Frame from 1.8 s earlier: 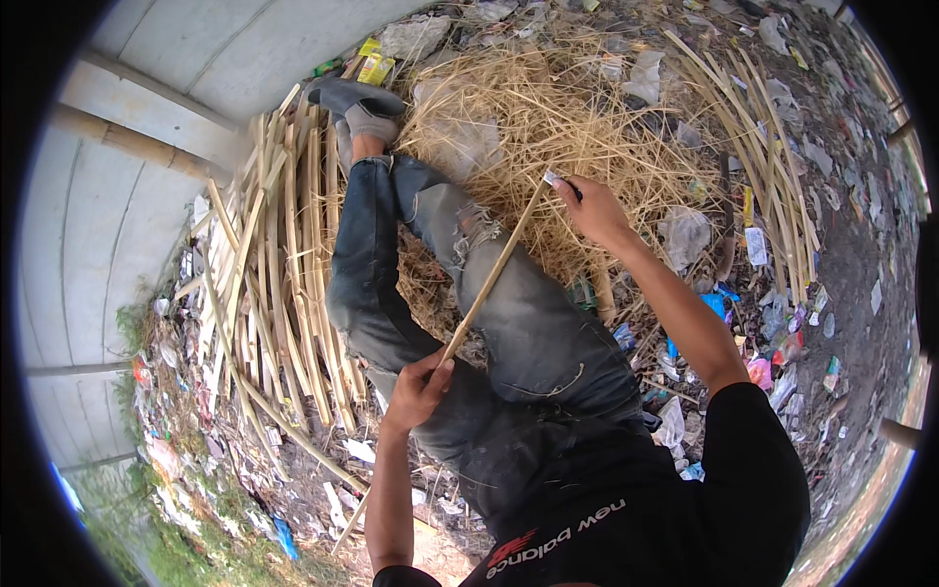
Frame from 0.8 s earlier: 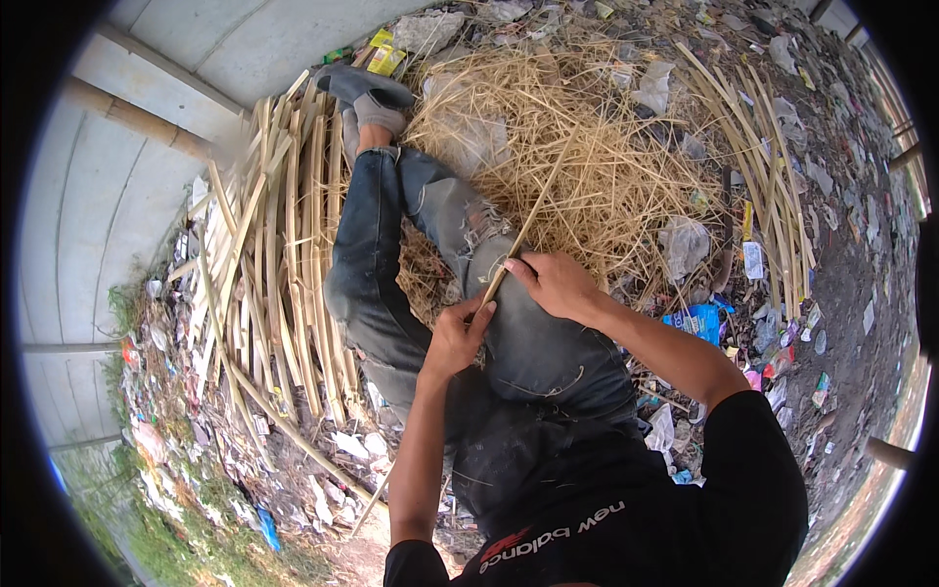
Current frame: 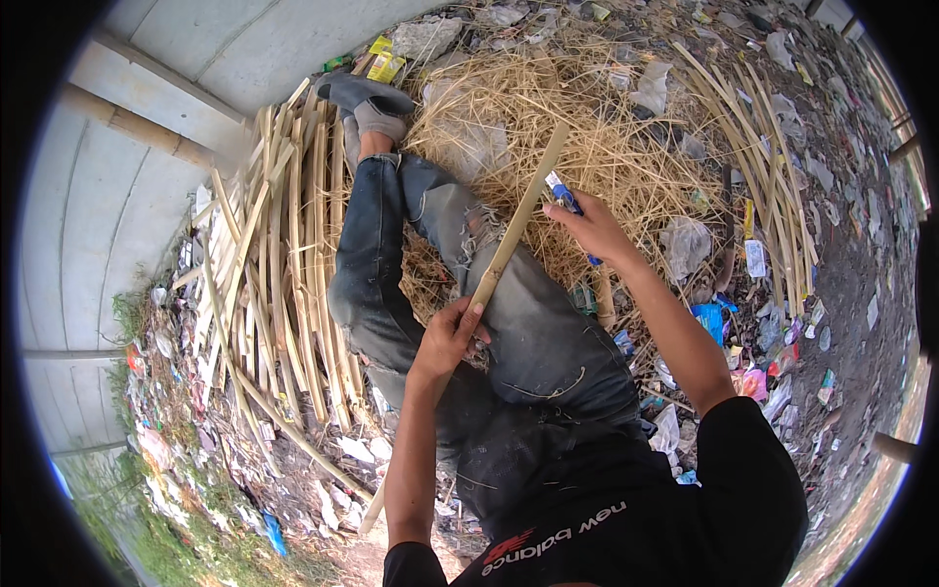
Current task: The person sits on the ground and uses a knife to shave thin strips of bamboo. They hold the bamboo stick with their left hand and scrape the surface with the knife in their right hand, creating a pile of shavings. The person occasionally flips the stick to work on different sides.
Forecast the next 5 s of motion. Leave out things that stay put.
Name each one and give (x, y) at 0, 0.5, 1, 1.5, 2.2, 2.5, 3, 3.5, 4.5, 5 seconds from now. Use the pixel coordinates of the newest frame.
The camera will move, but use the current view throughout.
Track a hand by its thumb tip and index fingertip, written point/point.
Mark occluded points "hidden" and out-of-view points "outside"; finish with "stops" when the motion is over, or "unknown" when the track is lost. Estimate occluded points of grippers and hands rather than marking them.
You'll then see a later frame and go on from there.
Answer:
long flat bamboo strip: (481, 299) (489, 286) (538, 237) (536, 185) (405, 143) (314, 279) (451, 324) (453, 316) (448, 318) (461, 333)
blue utility knife: (569, 205) (545, 215) (627, 152) (581, 178) (507, 260) (536, 285) (495, 260) (495, 240) (505, 245) (508, 242)
left hand: (483, 305)/(486, 314) (489, 328)/(474, 301) (429, 410)/(413, 394) (426, 391)/(406, 379) (406, 322)/(360, 295) (365, 311)/(332, 268) (441, 340)/(436, 349) (448, 335)/(440, 341) (439, 346)/(439, 365) (450, 359)/(450, 378)
right hand: (543, 209)/(562, 222) (518, 210)/(524, 220) (632, 110)/(609, 113) (568, 141)/(540, 143) (486, 288)/(505, 277) (536, 298)/(538, 286) (501, 256)/(519, 245) (478, 258)/(496, 245) (493, 251)/(518, 251) (488, 250)/(514, 252)

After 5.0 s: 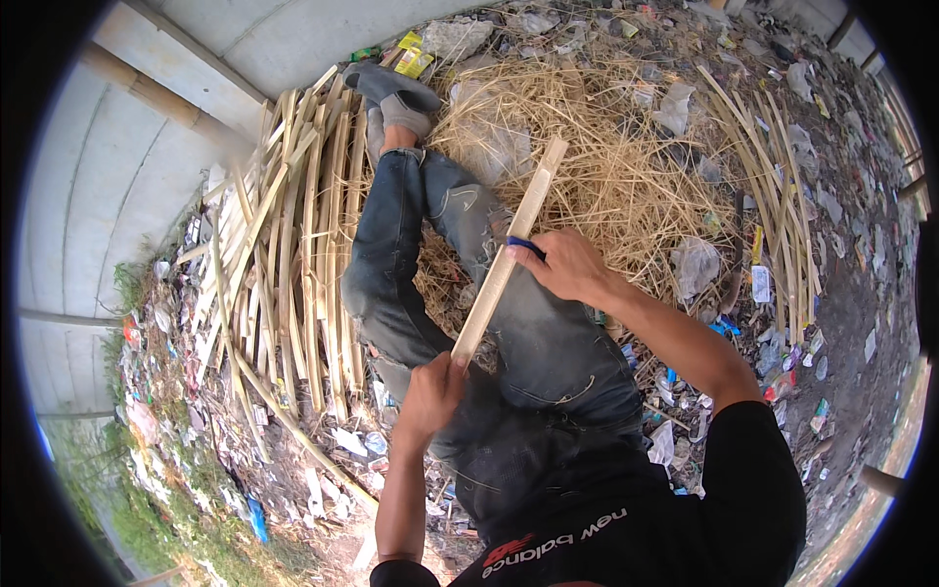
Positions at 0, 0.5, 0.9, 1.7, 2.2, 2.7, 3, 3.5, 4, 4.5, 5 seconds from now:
long flat bamboo strip: (472, 333) (478, 334) (472, 318) (467, 328) (465, 314) (464, 305) (486, 313) (454, 318) (461, 322) (466, 327) (487, 337)
blue utility knife: (527, 247) (644, 154) (510, 301) (520, 269) (543, 234) (494, 321) (552, 205) (504, 256) (532, 167) (516, 257) (640, 134)
left hand: (460, 358)/(457, 377) (452, 386)/(449, 398) (461, 348)/(464, 313) (452, 365)/(453, 329) (454, 364)/(463, 369) (453, 352)/(465, 378) (462, 369)/(471, 398) (450, 347)/(463, 376) (455, 350)/(466, 381) (454, 361)/(467, 399) (445, 408)/(449, 443)
right hand: (508, 253)/(531, 258) (621, 141)/(636, 183) (507, 295)/(533, 294) (524, 251)/(543, 257) (531, 242)/(549, 251) (488, 323)/(512, 305) (535, 196)/(545, 205) (487, 291)/(515, 278) (531, 156)/(550, 184) (507, 267)/(524, 259) (627, 124)/(624, 151)

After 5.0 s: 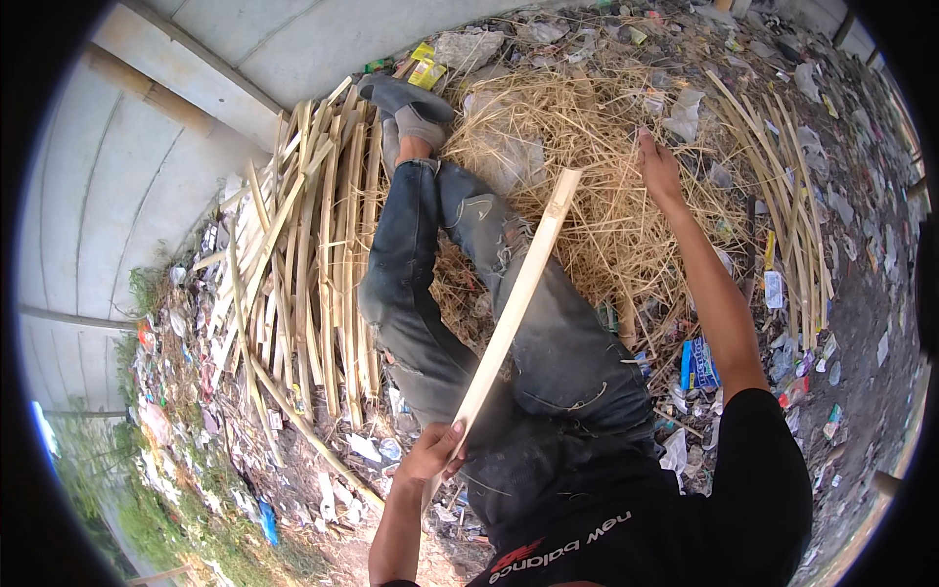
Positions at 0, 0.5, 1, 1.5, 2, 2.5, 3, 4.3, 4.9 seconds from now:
long flat bamboo strip: (499, 345) (508, 345) (492, 353) (492, 351) (501, 340) (506, 333) (523, 320) (525, 305) (532, 304)
blue utility knife: (646, 142) (576, 226) (594, 232) (589, 232) (569, 254) (575, 247) (560, 297) (574, 286) (605, 223)
left hand: (458, 415)/(461, 449) (488, 375)/(498, 387) (470, 397)/(471, 372) (475, 388)/(474, 364) (494, 366)/(493, 341) (504, 356)/(502, 334) (524, 342)/(510, 311) (506, 350)/(495, 336) (478, 386)/(478, 362)
right hand: (633, 133)/(631, 159) (544, 223)/(550, 237) (584, 227)/(592, 238) (571, 235)/(586, 257) (564, 252)/(576, 263) (568, 237)/(578, 251) (549, 295)/(567, 305) (558, 283)/(573, 296) (597, 220)/(609, 237)

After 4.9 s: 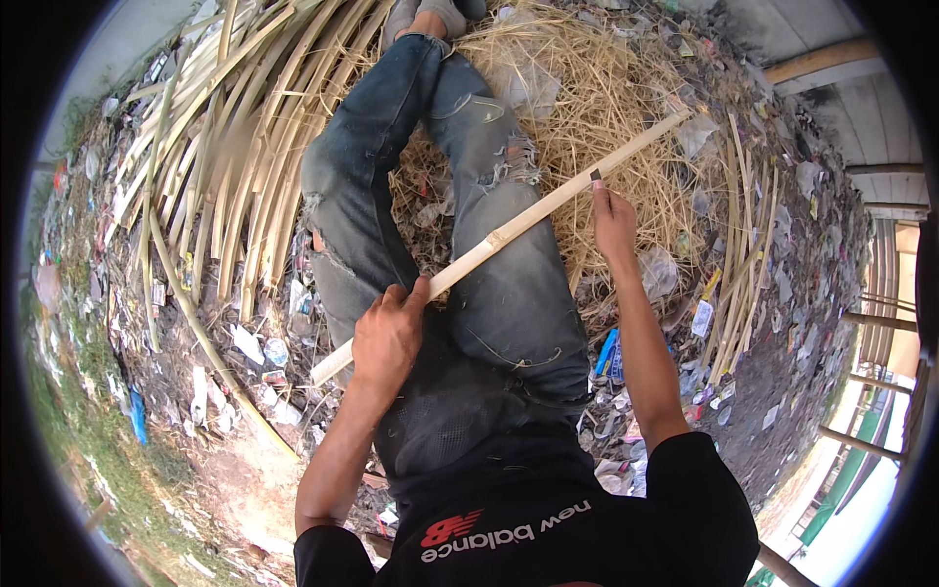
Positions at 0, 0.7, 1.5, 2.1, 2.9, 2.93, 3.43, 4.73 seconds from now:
long flat bamboo strip: (506, 235) (536, 203) (477, 245) (501, 226) (506, 227) (506, 228) (524, 208) (523, 213)
blue utility knife: (600, 188) (533, 235) (567, 199) (541, 218) (549, 216) (546, 221) (615, 190) (541, 245)
left hand: (414, 306)/(423, 278) (482, 255)/(477, 247) (391, 324)/(372, 327) (458, 278)/(438, 281) (468, 272)/(447, 273) (468, 272)/(447, 273) (460, 271)/(442, 267) (452, 281)/(440, 273)
right hand: (596, 182)/(594, 202) (522, 228)/(533, 247) (564, 182)/(567, 210) (528, 211)/(535, 237) (532, 211)/(539, 237) (527, 213)/(538, 236) (581, 182)/(585, 210) (529, 222)/(549, 258)

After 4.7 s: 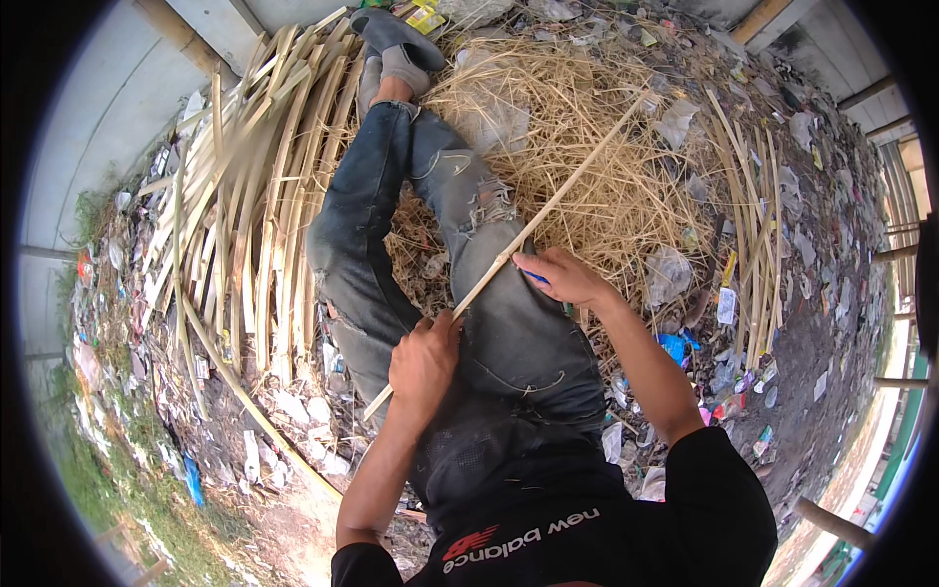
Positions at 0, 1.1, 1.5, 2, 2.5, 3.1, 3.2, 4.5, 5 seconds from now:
long flat bamboo strip: (511, 249) (506, 248) (511, 251) (496, 268) (502, 258) (502, 260) (504, 254) (489, 266) (484, 269)
blue utility knife: (534, 276) (523, 261) (538, 272) (580, 246) (528, 263) (524, 266) (524, 262) (531, 252) (516, 257)
left hand: (457, 324)/(447, 319) (441, 338)/(430, 320) (452, 327)/(442, 310) (422, 349)/(417, 332) (448, 331)/(439, 317) (452, 329)/(442, 319) (456, 324)/(445, 316) (417, 355)/(411, 339) (420, 355)/(413, 353)
right hand: (518, 257)/(545, 286) (516, 258)/(527, 271) (518, 250)/(540, 281) (566, 230)/(573, 260) (509, 266)/(533, 275) (506, 261)/(528, 275) (504, 257)/(529, 280) (527, 243)/(538, 255) (503, 253)/(519, 269)

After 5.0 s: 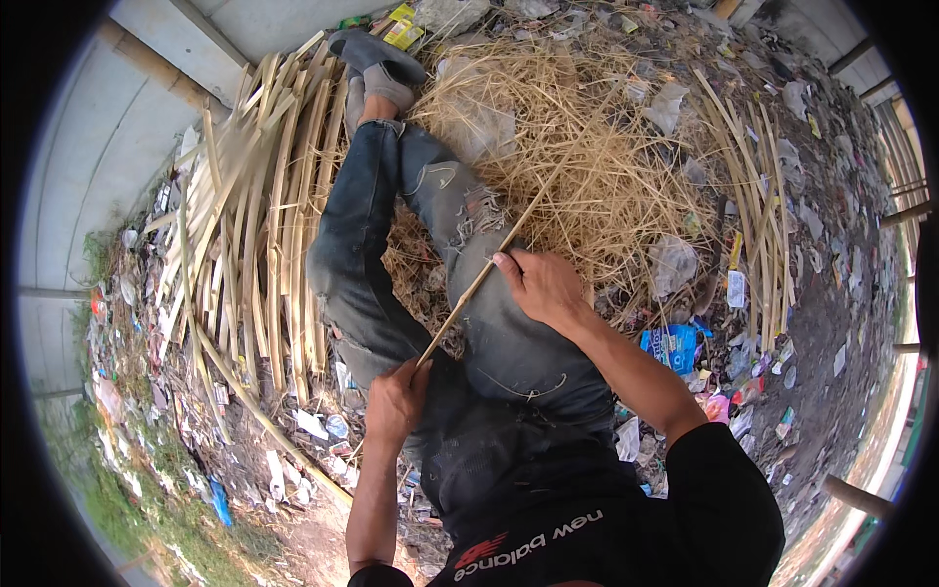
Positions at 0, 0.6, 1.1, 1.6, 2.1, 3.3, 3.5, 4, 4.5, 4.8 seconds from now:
long flat bamboo strip: (481, 277) (488, 256) (488, 256) (451, 295) (445, 300) (459, 292) (459, 287) (454, 286) stops
blue utility knife: (512, 263) (522, 246) (521, 227) (582, 178) (571, 209) (542, 221) (531, 234) (623, 162) (519, 265) (541, 225)
left hand: (425, 367)/(419, 366) (448, 334)/(439, 340) (438, 342)/(427, 353) (357, 415)/(352, 405) (345, 426)/(339, 427) (385, 391)/(375, 392) (371, 395)/(362, 396) (319, 422)/(313, 425) (317, 428)/(311, 432) (322, 422)/(316, 427)
right hand: (498, 260)/(517, 274) (503, 256)/(525, 273) (490, 233)/(518, 247) (560, 167)/(571, 205) (562, 197)/(567, 224) (526, 235)/(542, 235) (529, 229)/(545, 230) (614, 163)/(617, 176) (515, 263)/(537, 261) (524, 230)/(541, 233)

